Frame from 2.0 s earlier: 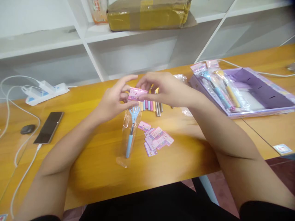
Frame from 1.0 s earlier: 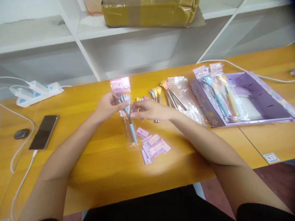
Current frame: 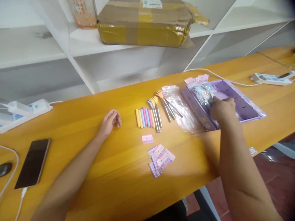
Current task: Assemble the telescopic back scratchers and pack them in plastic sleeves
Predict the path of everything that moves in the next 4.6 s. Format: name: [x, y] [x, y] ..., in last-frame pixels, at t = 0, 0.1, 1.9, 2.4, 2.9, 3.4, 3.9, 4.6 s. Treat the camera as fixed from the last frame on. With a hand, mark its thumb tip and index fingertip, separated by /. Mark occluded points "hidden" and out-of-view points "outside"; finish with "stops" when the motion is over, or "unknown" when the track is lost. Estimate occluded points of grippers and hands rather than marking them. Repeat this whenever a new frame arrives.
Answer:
blue back scratcher in sleeve with pink header: [192, 103] [205, 101] stops
telescopic rod with yellow claw: [167, 103] [167, 103] [191, 124] [184, 122] [174, 115] [172, 116] [173, 117] [174, 120]
yellow handle grip: [137, 118] [137, 118] [130, 114] [131, 117] [140, 124] [141, 125] [141, 125] [144, 129]
left hand: [118, 112]/[118, 116] [119, 112]/[119, 117] [125, 118]/[127, 121] [129, 120]/[129, 122] [138, 127]/[136, 128] [138, 127]/[139, 127] [138, 128]/[137, 128] [141, 134]/[144, 128]

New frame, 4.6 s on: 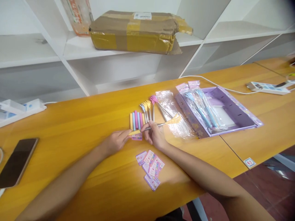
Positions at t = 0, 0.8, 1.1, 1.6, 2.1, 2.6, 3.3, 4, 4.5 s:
telescopic rod with yellow claw: [160, 125] [150, 126] [147, 129] [145, 129] [139, 140] [138, 137] [149, 136] [136, 142] [135, 148]
yellow handle grip: [132, 133] [131, 131] [132, 132] [130, 133] [119, 146] [108, 145] [72, 152] [114, 146] [118, 149]
left hand: [129, 137]/[133, 132] [130, 133]/[130, 136] [131, 134]/[131, 137] [131, 135]/[131, 137] [127, 148]/[125, 150] [112, 147]/[109, 148] [79, 149]/[77, 152] [113, 147]/[116, 149] [119, 149]/[121, 151]
right hand: [149, 119]/[142, 131] [163, 114]/[151, 125] [157, 118]/[145, 129] [153, 118]/[142, 130] [147, 138]/[143, 130] [165, 132]/[159, 132] [211, 126]/[202, 123] [155, 139]/[151, 141] [145, 147]/[145, 151]

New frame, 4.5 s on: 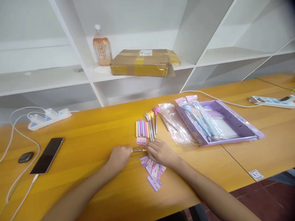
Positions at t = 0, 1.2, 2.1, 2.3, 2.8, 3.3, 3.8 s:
telescopic rod with yellow claw: [141, 150] [151, 145] [139, 142] [138, 143] [148, 136] [153, 138] [149, 136]
yellow handle grip: [125, 152] [85, 147] [122, 143] [122, 144] [88, 141] [88, 144] [119, 140]
left hand: [126, 151]/[127, 154] [88, 146]/[88, 150] [124, 143]/[125, 146] [125, 143]/[126, 146] [90, 139]/[90, 143] [90, 143]/[90, 147] [120, 141]/[121, 146]
right hand: [149, 150]/[149, 153] [212, 144]/[204, 144] [148, 140]/[147, 141] [146, 142]/[145, 143] [196, 132]/[194, 133] [208, 134]/[208, 132] [172, 133]/[168, 132]

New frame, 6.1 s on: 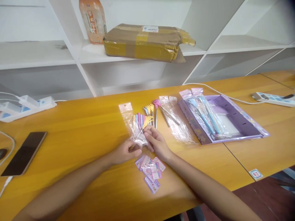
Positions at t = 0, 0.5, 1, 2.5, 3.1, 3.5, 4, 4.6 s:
telescopic rod with yellow claw: [145, 125] [176, 118] [147, 132] [132, 126] [121, 124] [120, 125] [113, 120] [120, 114]
yellow handle grip: hidden [158, 137] hidden [150, 133] [141, 133] [140, 136] [130, 137] [130, 133]
clear plastic sleeve: [131, 123] [109, 122] [114, 123] [111, 121] [109, 120] [110, 119] [119, 125] [123, 121]
left hand: [142, 152]/[136, 154] [121, 126]/[121, 129] [121, 126]/[120, 128] [121, 121]/[122, 124] [119, 121]/[121, 125] [122, 123]/[123, 126] [138, 141]/[139, 143] [134, 136]/[137, 138]
right hand: [144, 132]/[145, 133] [169, 124]/[167, 124] [149, 134]/[147, 134] [150, 134]/[152, 135] [148, 137]/[146, 134] [148, 147]/[149, 140] [139, 149]/[146, 144] [142, 156]/[144, 152]

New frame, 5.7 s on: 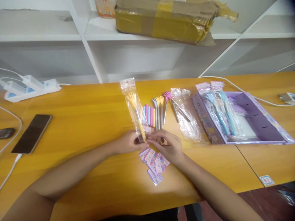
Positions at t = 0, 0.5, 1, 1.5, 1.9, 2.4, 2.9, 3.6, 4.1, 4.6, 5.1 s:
telescopic rod with yellow claw: [135, 107] [139, 106] [131, 144] [134, 148] [137, 157] [138, 161] [139, 163] [139, 163] [140, 161] stops
yellow handle grip: [142, 131] [144, 133] [132, 175] [129, 180] [129, 190] [129, 195] [129, 196] [130, 196] [130, 194] [131, 193] [132, 191]
clear plastic sleeve: [136, 110] [139, 108] [131, 160] [132, 166] [134, 171] [134, 175] [135, 175] [135, 175] [136, 173] [136, 172] [138, 171]
pink header card: hidden hidden hidden [149, 154] [151, 134] [148, 131] [148, 135] [148, 135] [149, 131] [147, 134] [148, 135]
left hand: [150, 147]/[152, 140] [146, 138]/[145, 149] [134, 116]/[132, 119] [138, 122]/[137, 124] [143, 129]/[146, 133] [146, 139]/[149, 135] [148, 141]/[145, 140] [148, 140]/[147, 139] [147, 138]/[150, 131] [148, 138]/[149, 125] [148, 138]/[150, 134]
right hand: [149, 141]/[149, 138] [148, 136]/[150, 139] [151, 185]/[150, 177] [153, 157]/[155, 150] [154, 137]/[156, 135] [154, 134]/[155, 133] [152, 136]/[151, 134] [152, 137]/[151, 135] [154, 134]/[153, 133] [155, 133]/[150, 133] [158, 131]/[150, 128]

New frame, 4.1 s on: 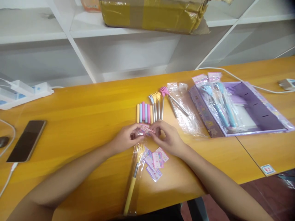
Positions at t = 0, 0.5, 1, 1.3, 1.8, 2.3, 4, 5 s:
telescopic rod with yellow claw: [138, 161] [138, 161] [139, 159] [140, 158] [140, 156] [140, 155] [223, 92] [223, 92]
yellow handle grip: [130, 196] [130, 195] [131, 193] [132, 191] [132, 190] [132, 189] hidden [230, 115]
clear plastic sleeve: [135, 174] [135, 173] [136, 172] [137, 170] [137, 169] [137, 168] [224, 96] [226, 102]
pink header card: [147, 130] [144, 133] [146, 134] [146, 133] [146, 132] [145, 132] [215, 76] [216, 75]
left hand: [145, 138]/[147, 130] [145, 137]/[145, 124] [145, 138]/[147, 133] [146, 138]/[145, 119] [145, 138]/[145, 128] [144, 133]/[142, 131] [130, 119]/[136, 124] [137, 128]/[144, 117]
right hand: [151, 132]/[150, 132] [152, 131]/[147, 132] [155, 129]/[146, 127] [155, 130]/[147, 126] [147, 133]/[145, 126] [149, 131]/[147, 134] [225, 89]/[233, 100] [187, 105]/[184, 103]

